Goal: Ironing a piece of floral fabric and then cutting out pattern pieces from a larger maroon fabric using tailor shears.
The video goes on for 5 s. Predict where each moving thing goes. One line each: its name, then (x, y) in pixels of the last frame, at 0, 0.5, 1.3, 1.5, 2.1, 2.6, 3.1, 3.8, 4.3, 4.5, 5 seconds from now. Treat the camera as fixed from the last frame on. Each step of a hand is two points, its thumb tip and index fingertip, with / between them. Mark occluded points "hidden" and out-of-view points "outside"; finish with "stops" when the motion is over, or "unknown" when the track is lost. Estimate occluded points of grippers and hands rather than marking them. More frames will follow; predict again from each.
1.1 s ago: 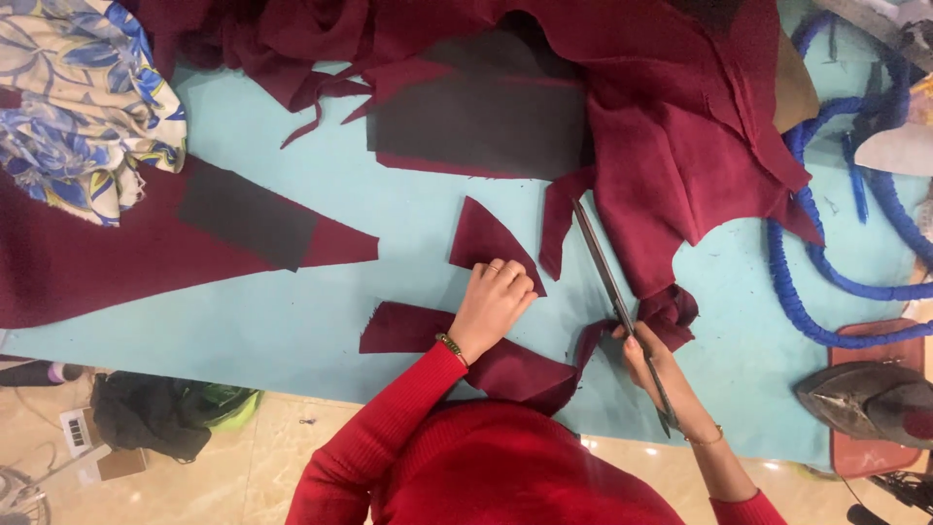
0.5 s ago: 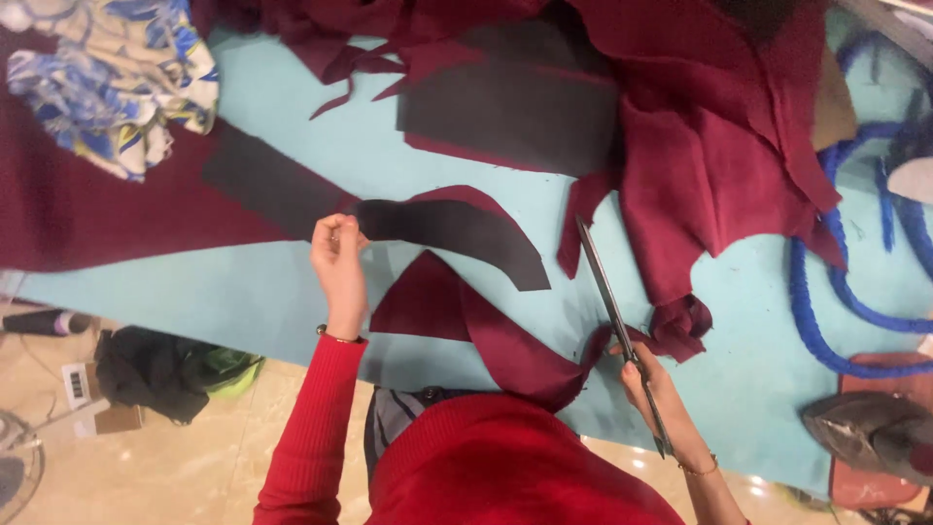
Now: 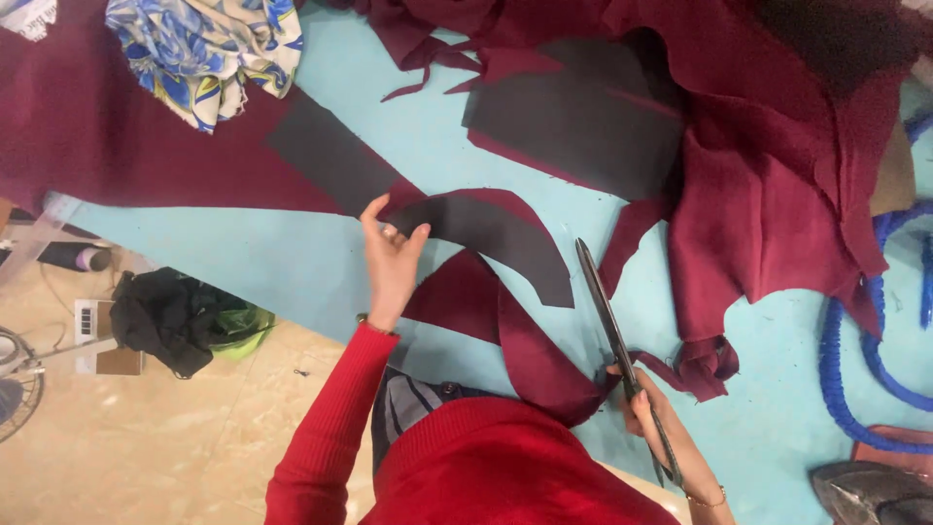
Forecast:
large tailor shears: (624, 362) (618, 350) (587, 315) (585, 312) (604, 305) (604, 281) (622, 288) (670, 334) (667, 334) (665, 338) (662, 346)
curved maroon fabric piece with black interfacing: (493, 230) (480, 198) (495, 210) (496, 210) (498, 210) (498, 209) (500, 209) (469, 196) (471, 187) (464, 190) (658, 215)
small tapered maroon fabric scrap: (625, 239) (625, 239) (625, 239) (625, 239) (625, 239) (625, 239) (625, 239) (655, 276) stops
left hand: (421, 225)/(392, 199) (517, 244)/(501, 213) (541, 277)/(541, 277) (542, 277)/(541, 279) (545, 280)/(544, 279) (545, 280)/(544, 279) (533, 262)/(528, 250) (422, 189)/(416, 161) (488, 210)/(509, 182) (477, 176)/(508, 156) (605, 250)/(626, 246)
right hand: (634, 386)/(601, 373) (630, 374)/(592, 359) (595, 335)/(562, 316) (585, 331)/(558, 315) (609, 315)/(581, 311) (604, 299)/(585, 290) (625, 305)/(602, 299) (651, 363)/(677, 340) (644, 366)/(678, 340) (641, 367)/(677, 338) (635, 365)/(674, 338)

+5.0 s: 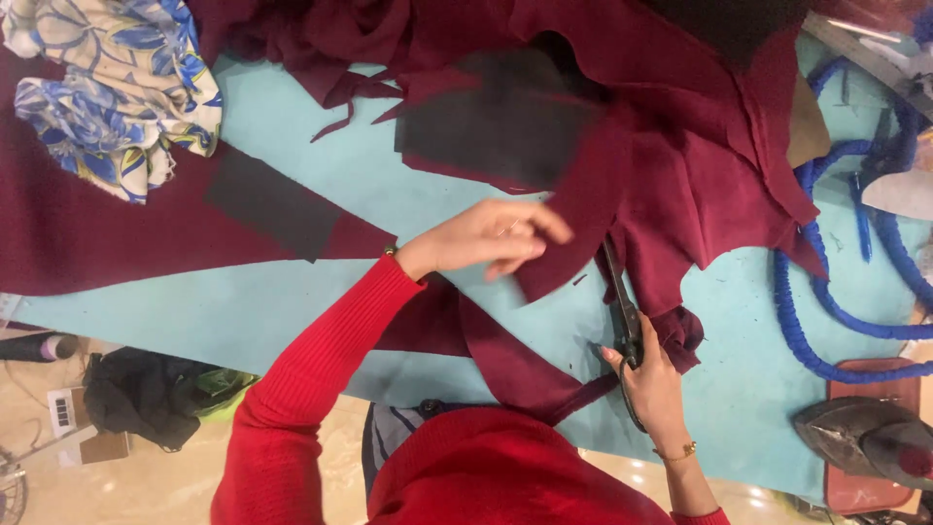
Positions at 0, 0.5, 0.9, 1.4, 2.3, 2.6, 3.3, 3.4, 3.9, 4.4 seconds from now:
large tailor shears: (627, 324) (632, 332) (583, 348) (584, 353) (575, 333) (572, 327) (573, 341) (572, 342) (569, 340) (570, 330)
curved maroon fabric piece with black interfacing: (580, 204) (455, 238) (443, 227) (440, 228) (441, 227) (443, 228) (443, 231) (441, 232) (475, 269) (471, 268)
left hand: (539, 246)/(559, 238) (474, 249)/(464, 233) (491, 262)/(497, 248) (486, 260)/(496, 246) (486, 257)/(496, 246) (490, 253)/(490, 234) (475, 260)/(490, 250) (470, 254)/(485, 244) (495, 258)/(486, 263) (488, 251)/(463, 267)
right hand: (604, 347)/(637, 313) (625, 354)/(621, 332) (618, 378)/(582, 346) (591, 382)/(581, 346) (575, 360)/(568, 327) (579, 356)/(562, 324) (593, 371)/(560, 346) (585, 370)/(554, 349) (597, 361)/(557, 340) (588, 357)/(556, 351)

